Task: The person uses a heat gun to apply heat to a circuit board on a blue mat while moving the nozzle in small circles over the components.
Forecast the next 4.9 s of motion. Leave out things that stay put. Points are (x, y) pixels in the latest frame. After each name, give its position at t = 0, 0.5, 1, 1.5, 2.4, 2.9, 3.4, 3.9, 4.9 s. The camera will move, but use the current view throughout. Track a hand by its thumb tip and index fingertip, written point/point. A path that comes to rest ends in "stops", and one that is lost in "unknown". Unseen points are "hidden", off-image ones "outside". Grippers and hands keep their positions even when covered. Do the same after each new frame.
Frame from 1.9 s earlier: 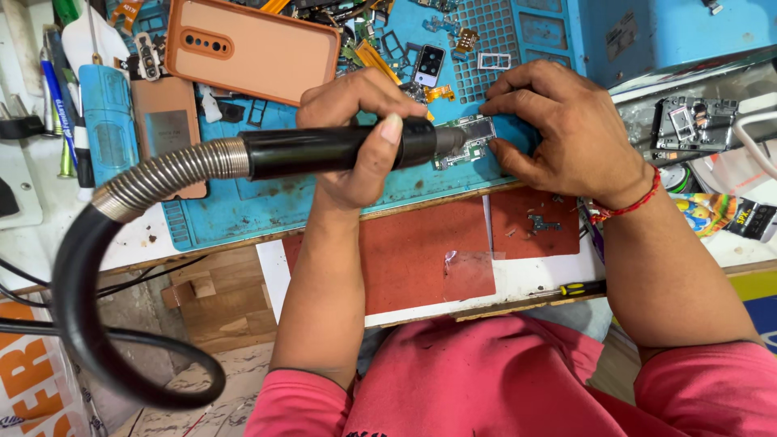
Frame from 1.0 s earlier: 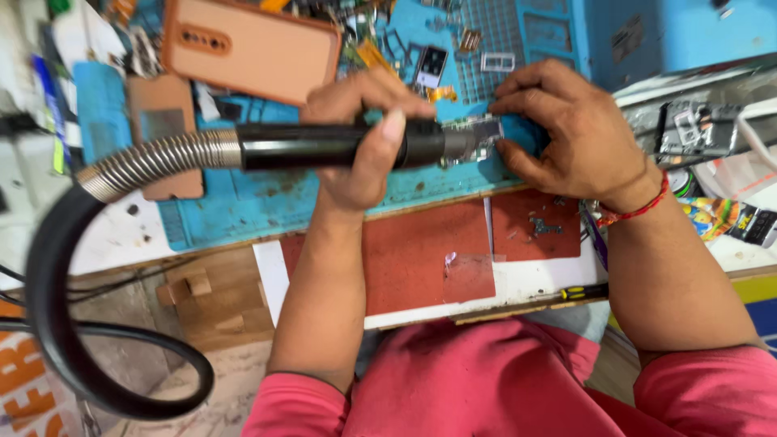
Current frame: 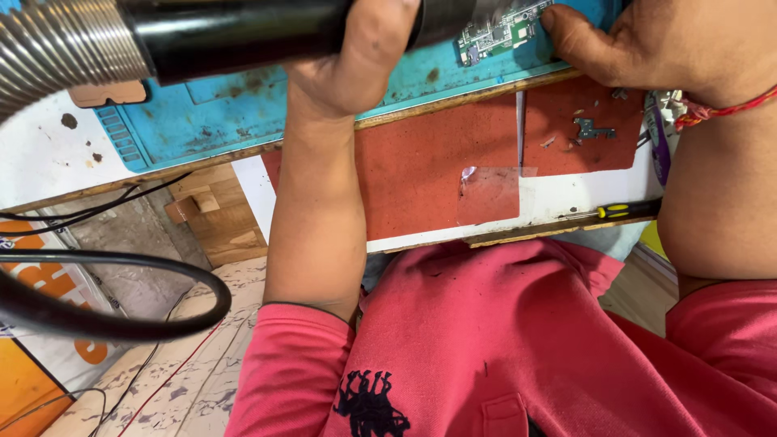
black heat gun with hose: (297, 27) (319, 10) (307, 41) (316, 37) (304, 40) (305, 27) (315, 21) (280, 24) (310, 23)
left hand: (384, 8)/(388, 14) outside (412, 1)/outside outside outside outside outside outside outside
right hand: (562, 24)/(586, 14) (580, 1)/outside (558, 8)/outside (563, 9)/outside (561, 7)/outside (562, 6)/outside (561, 6)/outside (564, 9)/outside (560, 12)/outside

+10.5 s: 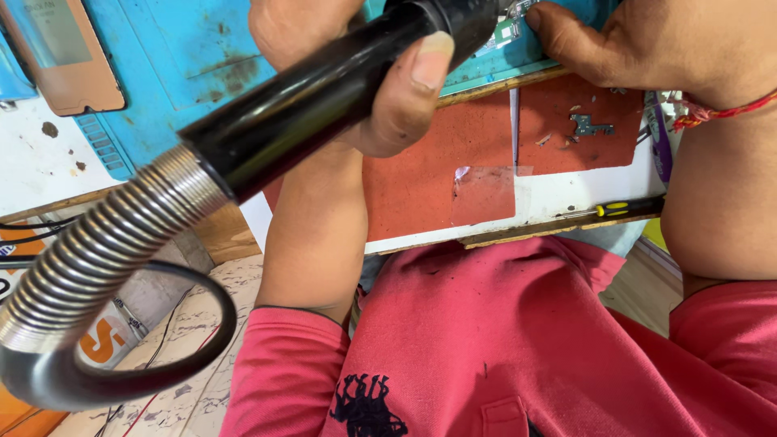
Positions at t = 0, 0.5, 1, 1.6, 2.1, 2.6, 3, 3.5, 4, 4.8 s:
black heat gun with hose: (342, 83) (312, 83) (295, 60) (265, 31) outside (265, 8) (276, 53) (226, 18) (237, 53) (302, 55)
left hand: (435, 47)/(390, 15) (410, 47)/(365, 22) (378, 9)/outside outside outside outside outside outside (302, 21)/outside outside

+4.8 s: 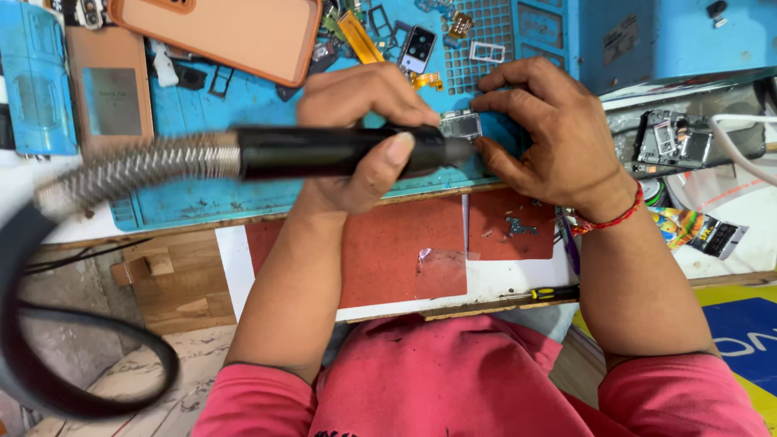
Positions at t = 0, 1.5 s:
black heat gun with hose: (340, 152) (286, 176)
left hand: (406, 132)/(404, 117) (302, 149)/(317, 132)
right hand: (484, 144)/(480, 105) (482, 154)/(477, 125)

